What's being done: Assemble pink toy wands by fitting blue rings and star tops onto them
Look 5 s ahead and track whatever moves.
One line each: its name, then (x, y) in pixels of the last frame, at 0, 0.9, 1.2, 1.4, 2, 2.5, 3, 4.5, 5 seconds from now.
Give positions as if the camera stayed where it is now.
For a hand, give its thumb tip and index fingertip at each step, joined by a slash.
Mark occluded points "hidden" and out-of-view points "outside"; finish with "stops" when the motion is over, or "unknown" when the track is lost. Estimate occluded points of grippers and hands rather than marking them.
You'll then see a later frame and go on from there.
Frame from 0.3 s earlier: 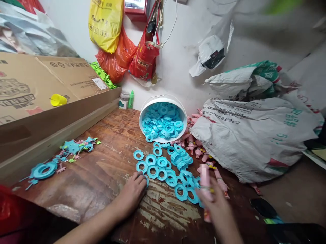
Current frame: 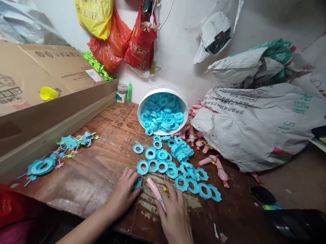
pink wand handle: (155, 192) (146, 211) (142, 209) (134, 193) (146, 194) (154, 202) (158, 207) (166, 195) (169, 193)
blue scalloped ring: (137, 182) (133, 178) (135, 190) (124, 176) (136, 182) (144, 187) (146, 195) (153, 179) (156, 179)
blue star top: hidden hidden hidden hidden hidden (76, 140) (134, 186) (140, 173) (145, 170)
pink wand handle: (209, 161) (209, 161) (209, 161) (209, 161) (209, 161) (209, 161) (209, 161) (209, 161) (185, 176)
left hand: (139, 186)/(142, 182) (128, 168)/(135, 167) (134, 189)/(138, 171) (117, 151)/(119, 141) (108, 158)/(117, 151) (84, 143)/(71, 128) (136, 187)/(133, 160) (141, 172)/(144, 158) (139, 152)/(142, 145)
right hand: (159, 199)/(155, 187) (149, 220)/(146, 200) (140, 209)/(135, 213) (133, 183)/(130, 197) (142, 188)/(140, 186) (152, 197)/(148, 205) (155, 207)/(154, 201) (170, 182)/(170, 171) unknown

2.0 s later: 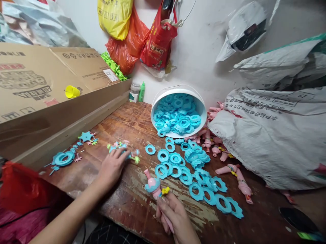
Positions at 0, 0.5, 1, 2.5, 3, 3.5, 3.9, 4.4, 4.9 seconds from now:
pink wand handle: (159, 198) (167, 208) (171, 214) (180, 203) (183, 200) stops
blue scalloped ring: (152, 186) (161, 193) (162, 201) (169, 185) (172, 186) stops
blue star top: hidden (95, 137) (149, 189) (155, 176) (160, 174) stops
pink wand handle: (227, 169) (227, 169) (227, 169) (227, 169) (201, 185) (157, 212) (161, 209) (168, 208) (166, 206)
blue scalloped ring: (150, 149) (150, 149) (150, 149) (150, 149) (149, 150) (152, 195) (154, 190) (161, 199) (160, 207)
blue star top: hidden (109, 139) (109, 139) (109, 139) (109, 139) (109, 139) (108, 139) (147, 179) (148, 186)
left hand: (122, 157)/(130, 151) (101, 140)/(91, 125) (148, 189)/(146, 161) (154, 175)/(157, 160) (152, 154)/(155, 147) (157, 187)/(157, 171) (112, 137)/(112, 136) (145, 183)/(152, 166) (147, 197)/(157, 179)
right hand: (157, 193)/(153, 189) (167, 203)/(161, 211) (170, 215)/(167, 207) (186, 190)/(185, 178) unknown

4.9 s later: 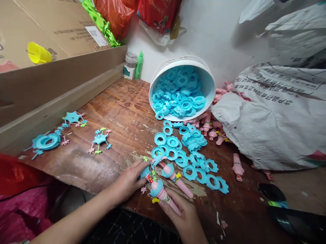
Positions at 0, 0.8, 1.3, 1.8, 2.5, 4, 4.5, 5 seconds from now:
pink wand handle: (165, 197) (165, 182) (175, 177) stops
blue scalloped ring: (156, 188) (154, 177) (164, 170) stops
blue star top: (145, 172) (144, 171) (153, 160) stops
pink wand handle: (237, 167) (237, 167) (244, 170) (239, 175) hidden (158, 190) (157, 189) (150, 181)
blue scalloped ring: hidden hidden (162, 133) (146, 148) (130, 152) (150, 183) (149, 184) (144, 176)
blue star top: (100, 139) (100, 139) (100, 139) (100, 139) (100, 139) (137, 169) stops
left hand: (144, 178)/(154, 162) (146, 175)/(154, 160) (156, 149)/(167, 152) (144, 154)/(146, 155) (130, 145)/(136, 143) (137, 172)/(144, 158) (137, 173)/(145, 161) (136, 173)/(145, 158)
right hand: (160, 198)/(157, 188) (160, 182)/(161, 186) (236, 162)/(238, 160) (224, 162)/(229, 171) unknown

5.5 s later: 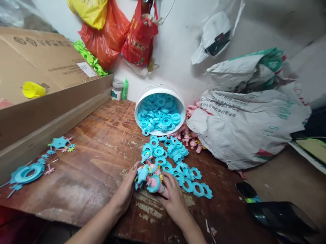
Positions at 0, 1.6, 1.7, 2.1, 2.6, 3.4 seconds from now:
pink wand handle: hidden hidden (203, 150) (197, 162) (140, 204) (151, 202)
blue scalloped ring: hidden (148, 162) (149, 162) (139, 174) (134, 193) (144, 196)
blue star top: (59, 143) (59, 143) (59, 143) (59, 143) (59, 143) (130, 182)
left hand: (136, 164)/(142, 159) (150, 164)/(152, 152) (150, 165)/(152, 153) (140, 176)/(143, 168) (138, 178)/(139, 165) (128, 185)/(134, 170)
right hand: (163, 195)/(158, 175) (208, 154)/(209, 153) (203, 149)/(205, 148) (194, 165)/(194, 165) (143, 191)/(134, 214) (149, 205)/(148, 195)

